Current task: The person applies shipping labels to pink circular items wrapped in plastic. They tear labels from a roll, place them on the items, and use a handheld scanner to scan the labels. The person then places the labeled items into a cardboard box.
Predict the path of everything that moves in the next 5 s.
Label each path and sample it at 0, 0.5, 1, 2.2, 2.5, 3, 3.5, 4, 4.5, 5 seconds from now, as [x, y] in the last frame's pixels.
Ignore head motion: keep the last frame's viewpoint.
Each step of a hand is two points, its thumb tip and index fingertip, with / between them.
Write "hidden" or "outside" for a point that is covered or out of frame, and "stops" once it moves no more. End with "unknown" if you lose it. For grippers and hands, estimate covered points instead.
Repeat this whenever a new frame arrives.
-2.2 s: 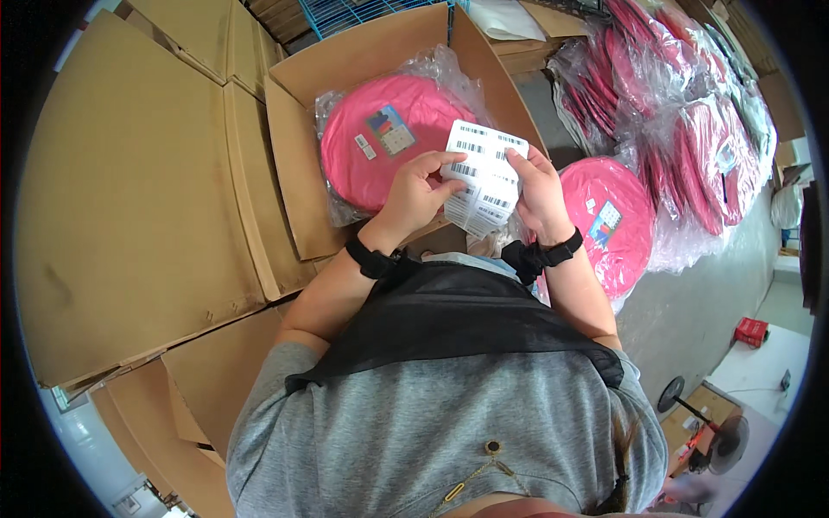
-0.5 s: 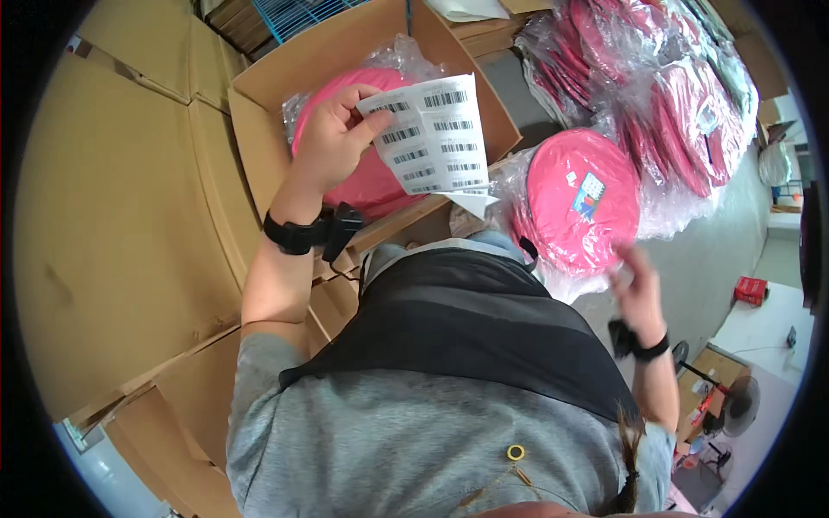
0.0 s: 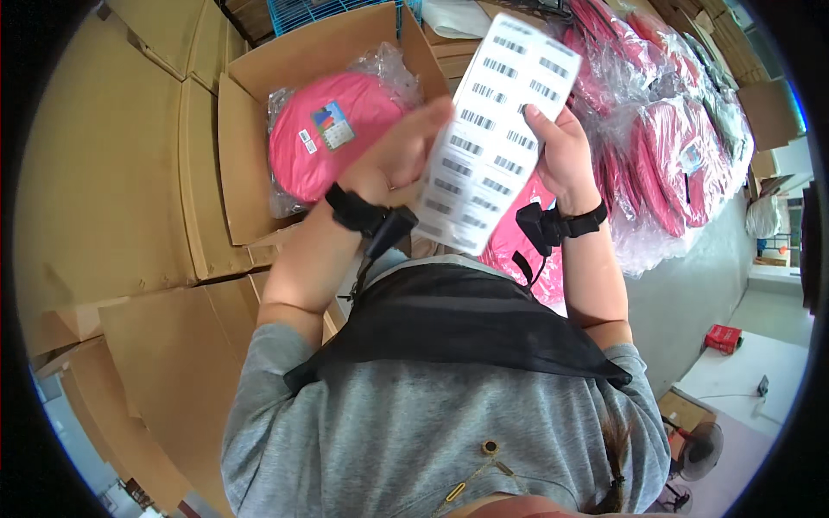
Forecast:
white strip of barcode labels: [492, 133] [496, 161] [522, 165] [550, 218] [557, 219] [574, 215] [571, 221] [585, 235] [568, 219] [574, 210]
left hand: [456, 111]/[481, 111] [468, 109]/[488, 115] [506, 120]/[513, 113] [541, 208]/[550, 192] [547, 230]/[555, 209] [540, 259]/[557, 239] [527, 270]/[546, 266] [527, 276]/[550, 274] [529, 270]/[542, 253] [530, 251]/[535, 232]
right hand: [527, 107]/[515, 92] [575, 168]/[539, 168] [574, 245]/[591, 217] [567, 254]/[584, 225] [576, 253]/[596, 222] [626, 257]/[622, 218] [632, 246]/[617, 206] [639, 243]/[626, 203] [602, 230]/[592, 209] [615, 206]/[612, 190]

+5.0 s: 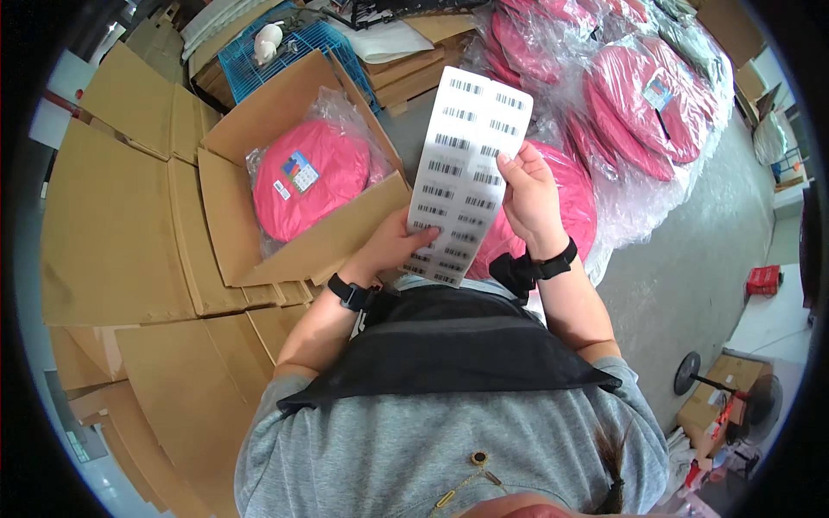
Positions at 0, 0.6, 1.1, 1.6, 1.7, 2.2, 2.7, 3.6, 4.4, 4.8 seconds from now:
white strip of barcode labels: [465, 175] [433, 197] [437, 228] [391, 208] [384, 211] [387, 224] [424, 233] [444, 246] [449, 255] [440, 248]
small white barcode sticker: hidden hidden hidden [382, 229] [372, 230] [379, 229] [515, 206] [511, 173] stops
left hand: [437, 231]/[443, 211] [416, 184]/[431, 176] [437, 232]/[437, 213] [406, 234]/[409, 214] [399, 235]/[402, 216] [395, 243]/[398, 224] [426, 252]/[428, 239] [450, 268]/[444, 261] stops
right hand: [503, 152]/[495, 138] [476, 216]/[480, 186] [479, 210]/[481, 193] [418, 244]/[423, 235] [410, 245]/[416, 239] [415, 242]/[417, 239] [527, 223]/[526, 225] [515, 192]/[515, 190] [499, 200]/[509, 184] [466, 283]/[462, 286]

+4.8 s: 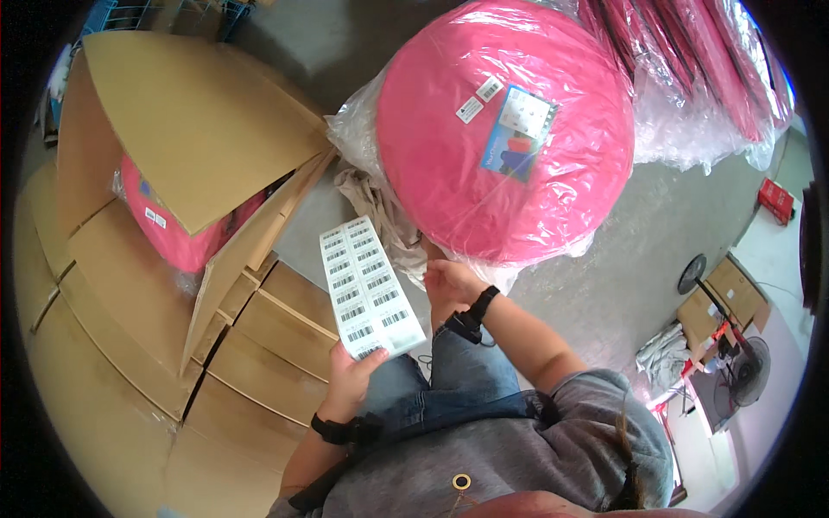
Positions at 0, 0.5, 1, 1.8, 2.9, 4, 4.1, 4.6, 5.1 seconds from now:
white strip of barcode labels: [367, 289] [356, 316] [227, 392] [178, 450] [523, 189] [486, 179] [486, 179] [486, 179] hidden
pink disc wrapped in plastic: [505, 133] [517, 129] [651, 183] [143, 154] [182, 165] stops
small white barcode sticker: [488, 89] [506, 76] [289, 118] [102, 235] [153, 220] [153, 220] [153, 220] hidden hidden
large cardboard box with flaps: [188, 203] [188, 203] [188, 203] [188, 203] [188, 203] [171, 191] [170, 191] [206, 167] [219, 164]
left hand: [385, 349]/[378, 325] [370, 362]/[362, 336] [260, 422]/[257, 404] [212, 449]/[200, 436] [257, 387]/[250, 359] [209, 325]/[193, 309] [205, 321]/[186, 304] [202, 232]/[177, 220] [187, 187]/[172, 187]
right hand: [430, 261]/[425, 260] [499, 223]/[480, 214] [685, 317]/[689, 286] [132, 249]/[128, 231] [570, 165]/[566, 150] [311, 247]/[290, 202] [282, 252]/[254, 203] [239, 178]/[222, 125] [246, 171]/[228, 123]

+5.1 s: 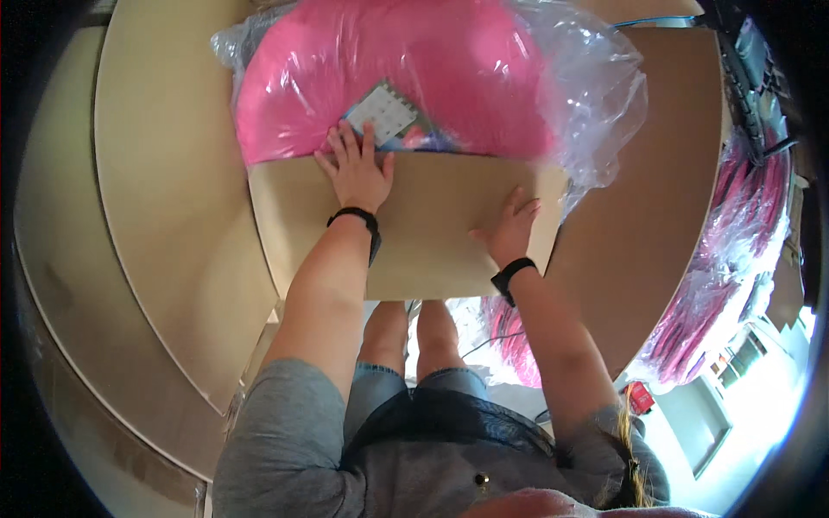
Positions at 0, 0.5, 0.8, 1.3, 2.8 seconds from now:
left hand: [388, 151]/[365, 120] [387, 158]/[365, 128] [385, 163]/[363, 133] [380, 163]/[358, 134] [390, 166]/[370, 144]
right hand: [480, 230]/[521, 189] [536, 75]/[555, 69] [546, 76]/[537, 87] [596, 145]/[605, 129] [468, 145]/[470, 92]

